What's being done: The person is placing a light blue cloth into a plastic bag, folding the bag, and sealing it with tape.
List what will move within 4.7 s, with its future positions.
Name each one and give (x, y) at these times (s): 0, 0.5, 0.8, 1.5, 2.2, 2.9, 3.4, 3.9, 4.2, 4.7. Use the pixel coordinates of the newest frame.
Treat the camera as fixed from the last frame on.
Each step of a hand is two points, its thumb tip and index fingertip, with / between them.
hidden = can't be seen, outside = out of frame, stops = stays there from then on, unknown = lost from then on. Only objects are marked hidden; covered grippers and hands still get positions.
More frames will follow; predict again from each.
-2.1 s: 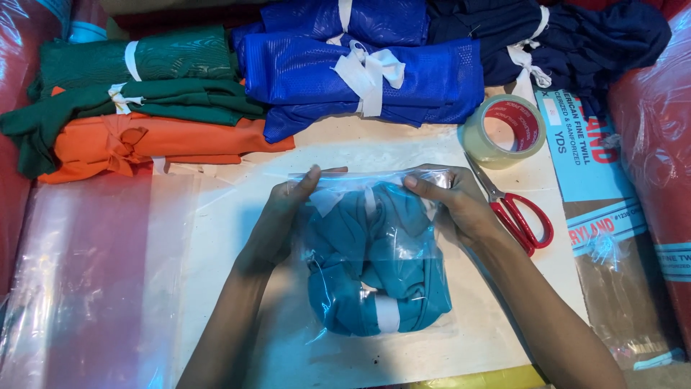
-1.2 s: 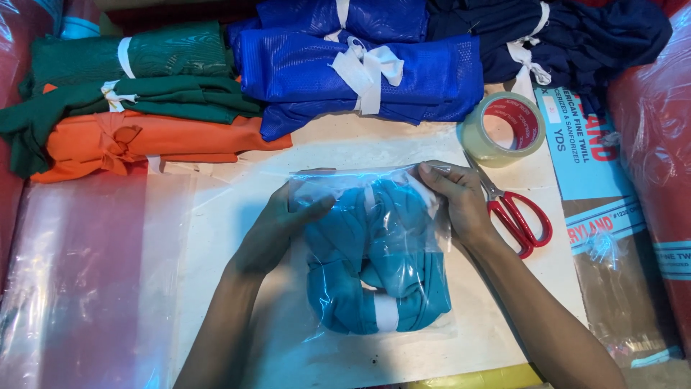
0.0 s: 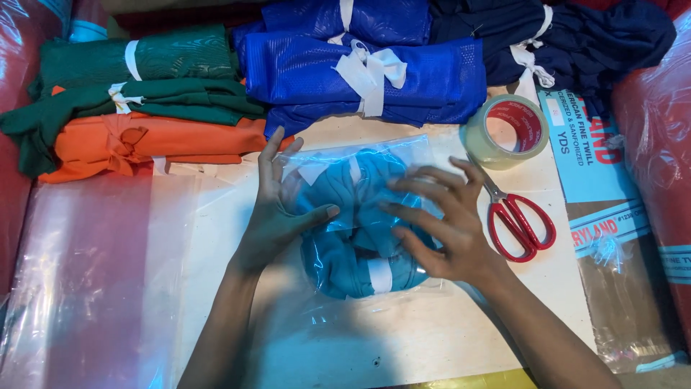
roll of clear packing tape: (506, 131) (506, 131) (506, 131) (506, 131) (506, 131) (508, 130) (408, 103) (387, 142) stops
left hand: (335, 210)/(289, 138) (341, 236)/(349, 214) (365, 250)/(372, 236) (378, 226)/(381, 214) (408, 166)/(400, 185) (398, 166)/(397, 185) (401, 185)/(385, 216) (384, 174)/(368, 129) (386, 187)/(385, 153) (381, 188)/(382, 154)
right hand: (395, 235)/(384, 217) (391, 243)/(384, 239) (396, 237)/(385, 232) (391, 243)/(390, 243) (392, 243)/(389, 244) (470, 117)/(490, 143) (417, 127)/(406, 105) (396, 179)/(389, 141) (395, 184)/(381, 145) (395, 186)/(378, 161)

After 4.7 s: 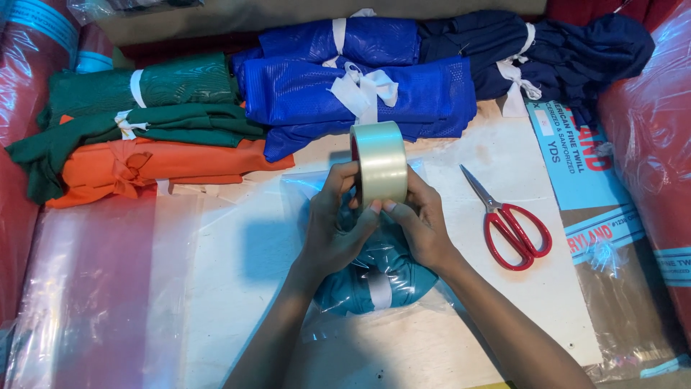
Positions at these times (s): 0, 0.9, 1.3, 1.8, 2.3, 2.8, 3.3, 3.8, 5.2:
right hand: (390, 202)/(372, 177) (388, 208)/(368, 183) (388, 210)/(369, 184) (390, 204)/(369, 182) (392, 205)/(370, 182) (386, 211)/(366, 192) (392, 206)/(369, 189) (385, 211)/(365, 194) (385, 210)/(368, 182)

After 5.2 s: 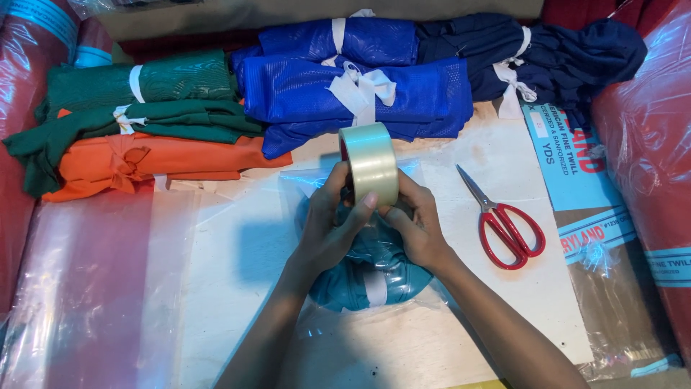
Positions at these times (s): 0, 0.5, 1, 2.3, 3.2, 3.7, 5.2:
left hand: (373, 198)/(379, 170) (368, 197)/(374, 166) (371, 200)/(375, 168) (385, 200)/(387, 177) (381, 210)/(382, 180) stops
right hand: (382, 206)/(366, 178) (386, 212)/(367, 183) (389, 211)/(365, 187) (383, 212)/(362, 202) stops

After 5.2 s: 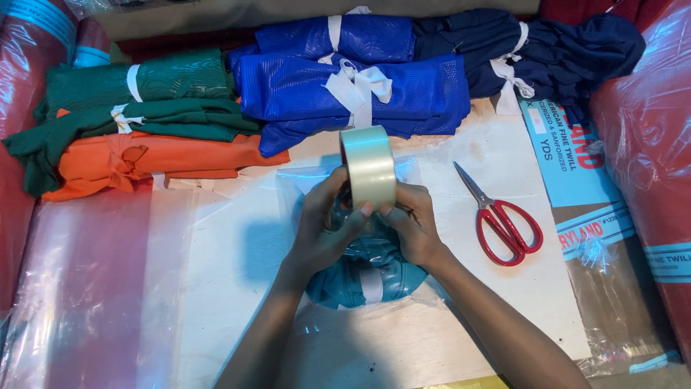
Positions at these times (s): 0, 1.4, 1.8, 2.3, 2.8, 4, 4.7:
left hand: (370, 208)/(373, 178) (374, 209)/(375, 181) (374, 207)/(376, 179) (374, 206)/(376, 178) (371, 205)/(376, 184) (356, 196)/(372, 170) (349, 190)/(360, 167)
right hand: (380, 204)/(359, 200) (388, 203)/(364, 203) (386, 201)/(363, 202) (389, 202)/(365, 202) (394, 204)/(369, 202) (398, 182)/(372, 170) (387, 186)/(363, 176)

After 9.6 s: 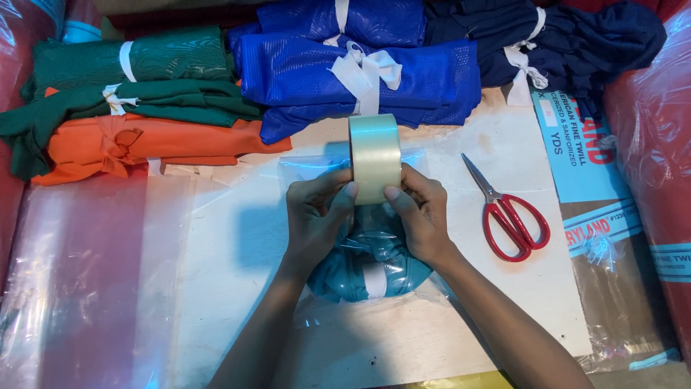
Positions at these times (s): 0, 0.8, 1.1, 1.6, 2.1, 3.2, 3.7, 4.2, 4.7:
left hand: (352, 190)/(362, 170) (353, 189)/(365, 171) (353, 183)/(370, 167) (373, 196)/(373, 166) (375, 192)/(375, 167) stops

